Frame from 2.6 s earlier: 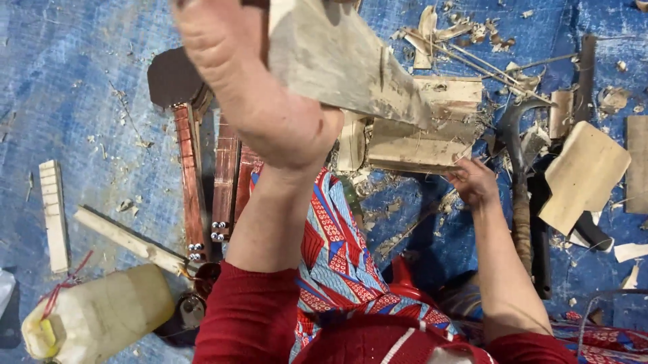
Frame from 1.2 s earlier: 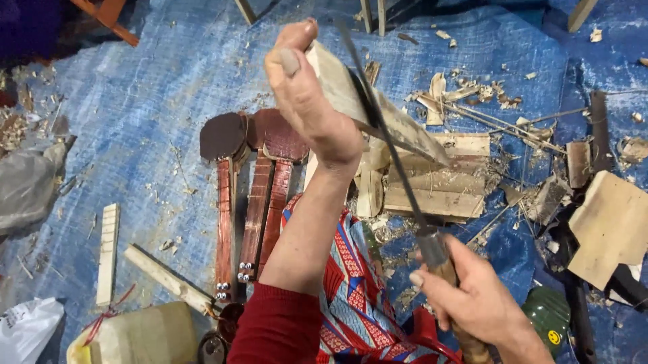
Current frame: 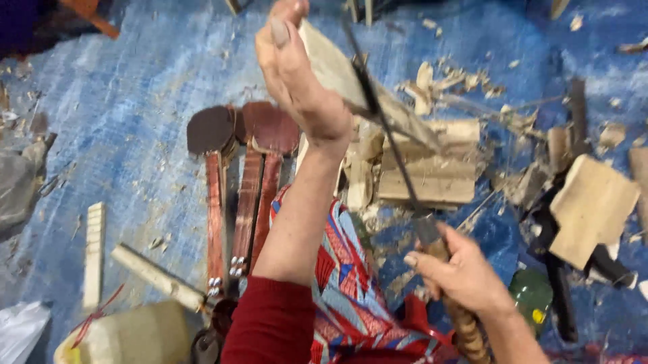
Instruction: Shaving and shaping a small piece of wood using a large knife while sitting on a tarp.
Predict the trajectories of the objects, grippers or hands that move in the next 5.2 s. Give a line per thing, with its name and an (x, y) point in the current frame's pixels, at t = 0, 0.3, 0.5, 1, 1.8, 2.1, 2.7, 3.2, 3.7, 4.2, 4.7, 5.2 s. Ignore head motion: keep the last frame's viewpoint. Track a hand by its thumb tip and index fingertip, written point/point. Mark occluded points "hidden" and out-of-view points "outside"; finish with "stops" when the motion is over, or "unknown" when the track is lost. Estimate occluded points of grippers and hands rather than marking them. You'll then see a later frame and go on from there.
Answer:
pale tapered wood piece: (364, 91) (366, 89) (365, 88) (376, 88) (384, 80) (385, 80) (376, 86) (378, 92) (371, 99) (352, 80) stops
large knife with wooden handle: (417, 207) (416, 203) (416, 200) (422, 202) (427, 201) (425, 204) (430, 202) (429, 205) (431, 221) (432, 210) (414, 208) (411, 217)
left hand: (278, 39)/(300, 5) (295, 37)/(304, 1) (280, 43)/(307, 6) (314, 24)/(325, 12) (336, 28)/outside (335, 37)/outside (323, 45)/(327, 2) (333, 54)/(329, 17) (344, 68)/(341, 26) (308, 43)/(314, 11) (282, 29)/outside (288, 38)/outside
right hand: (412, 263)/(416, 248) (414, 268)/(419, 258) (414, 259)/(419, 249) (407, 244)/(407, 214) (415, 245)/(419, 232) (414, 257)/(420, 245) (418, 251)/(426, 238) (418, 254)/(427, 245) (421, 246)/(427, 232) (423, 244)/(429, 239) (407, 250)/(410, 242) (404, 264)/(415, 260)

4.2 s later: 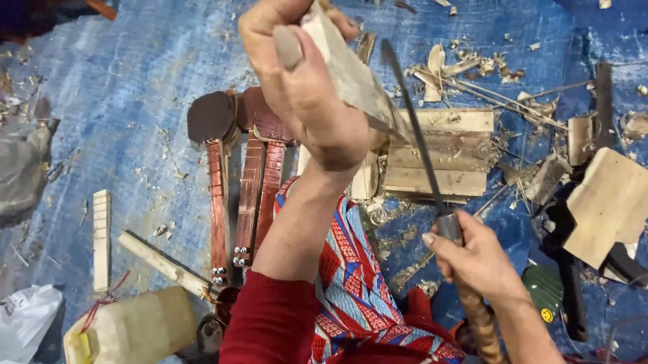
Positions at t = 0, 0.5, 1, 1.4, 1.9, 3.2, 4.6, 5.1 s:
pale tapered wood piece: (349, 76) (349, 70) (346, 72) (328, 66) (336, 59) (329, 62) (317, 67) (319, 64)
large knife with wooden handle: (440, 207) (421, 206) (417, 216) (423, 205) (415, 214) (410, 210) (405, 204) (401, 204)
left hand: (298, 34)/outside (269, 17)/outside (278, 28)/outside (259, 35)/outside (254, 12)/outside (246, 3)/outside (240, 10)/outside (215, 6)/outside
right hand: (429, 243)/(436, 237) (412, 250)/(415, 241) (408, 264)/(420, 260) (416, 242)/(421, 238) (408, 271)/(413, 256) (404, 262)/(408, 246) (399, 254)/(405, 245) (393, 258)/(401, 248)

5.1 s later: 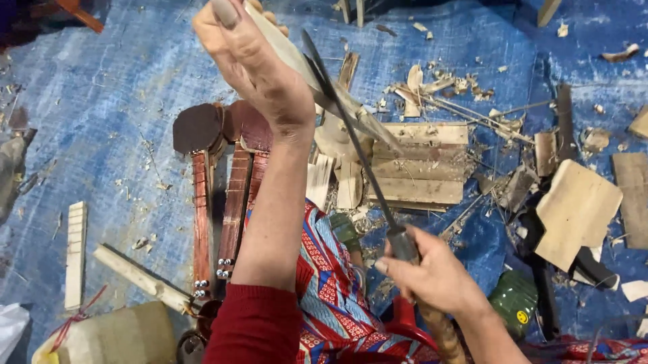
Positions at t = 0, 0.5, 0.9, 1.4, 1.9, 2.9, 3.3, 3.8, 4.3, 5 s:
large knife with wooden handle: (389, 216) (395, 211) (401, 207) (403, 203) (402, 208) (393, 210) (394, 209) (401, 208) stops
left hand: (230, 26)/(242, 2) (248, 33)/outside (250, 42)/(246, 4) (221, 28)/outside (226, 34)/outside (223, 29)/outside (220, 27)/outside (223, 25)/outside (226, 32)/(236, 6) (230, 30)/outside
right hand: (381, 268)/(388, 259) (388, 259)/(395, 253) (388, 243)/(397, 241) (391, 231)/(400, 229) (392, 236)/(399, 234) (385, 251)/(392, 246) (383, 250)/(392, 247) (390, 240)/(398, 236) (389, 239)/(399, 238) (386, 243)/(396, 241)

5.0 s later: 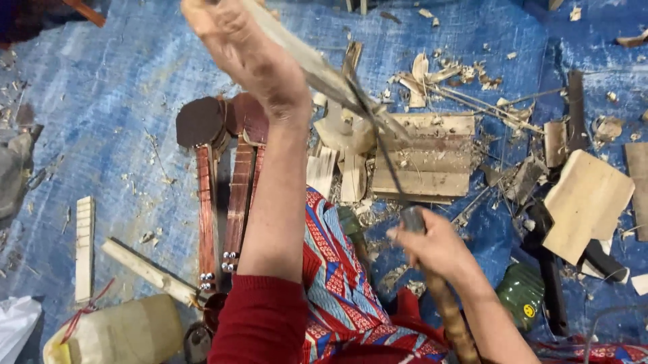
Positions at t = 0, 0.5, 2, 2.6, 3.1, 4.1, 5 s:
pale tapered wood piece: (319, 71) (319, 70) (325, 71) (314, 67) (315, 77) (303, 72) (335, 70)
left hand: (225, 20)/outside (219, 14)/outside (231, 9)/outside (216, 21)/outside (220, 20)/outside (216, 27)/outside (286, 1)/outside
right hand: (391, 237)/(401, 235) (398, 228)/(408, 224) (401, 228)/(409, 227) (395, 234)/(403, 234) (396, 234)/(407, 235) (396, 239)/(405, 239) (403, 230)/(414, 230)

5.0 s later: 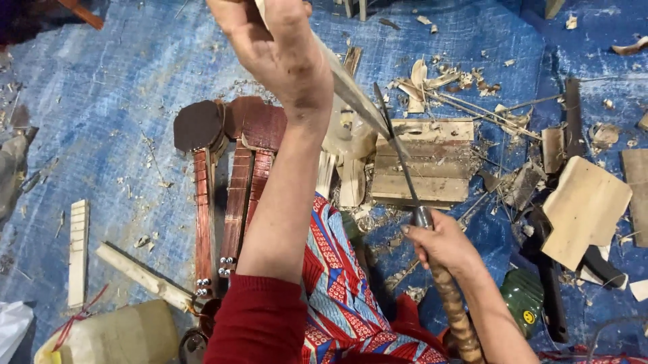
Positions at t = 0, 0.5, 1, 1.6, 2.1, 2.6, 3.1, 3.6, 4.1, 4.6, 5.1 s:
pale tapered wood piece: (336, 73) (327, 67) (326, 63) (331, 69) (329, 84) (335, 87) (349, 108) (351, 113) (356, 110) (354, 111) (344, 107)
large knife with wooden handle: (418, 206) (416, 204) (418, 204) (418, 208) (415, 210) (407, 217) (402, 239) (414, 216) (407, 227) (405, 235) (410, 216)
left hand: (284, 1)/outside outside outside (257, 3)/outside (254, 22)/outside (273, 39)/outside (293, 65)/(272, 7) (303, 80)/(282, 27) (319, 81)/(293, 24) (309, 70)/(281, 18) (301, 63)/(273, 16)
right hand: (405, 231)/(415, 231) (405, 230)/(414, 229) (402, 232)/(411, 229) (404, 231)/(410, 229) (403, 239)/(408, 236) (395, 255)/(403, 251) (393, 276)/(399, 262) (405, 247)/(408, 246) (399, 277)/(405, 268) (399, 273)/(405, 262) (403, 260)/(407, 249)

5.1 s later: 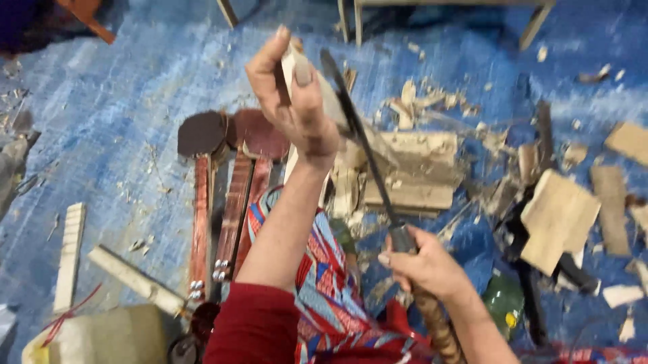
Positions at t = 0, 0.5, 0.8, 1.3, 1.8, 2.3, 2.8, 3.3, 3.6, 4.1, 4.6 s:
pale tapered wood piece: (336, 109) (339, 105) (338, 111) (340, 111) (339, 110) (337, 110) (341, 110) (349, 101) (354, 102) (353, 118) (353, 119)
large knife with wooden handle: (393, 218) (394, 215) (396, 217) (398, 222) (397, 225) (395, 227) (399, 237) (405, 232) (400, 238) (400, 235) (410, 228)
left hand: (303, 72)/(283, 34) (307, 72)/(286, 33) (311, 77)/(288, 38) (311, 75)/(289, 37) (311, 83)/(286, 41) (305, 81)/(280, 43) (313, 88)/(293, 47) (327, 95)/(298, 45) (327, 98)/(303, 46) (327, 97)/(307, 54) (326, 104)/(304, 55)
right hand: (387, 259)/(391, 250) (384, 262)/(389, 255) (387, 258)/(393, 254) (388, 268)/(396, 264) (391, 265)/(401, 262) (389, 274)/(395, 268) (391, 287)/(399, 281) (397, 272)/(403, 270) (397, 284)/(400, 277) (393, 279)/(400, 273) (402, 254)/(408, 256)

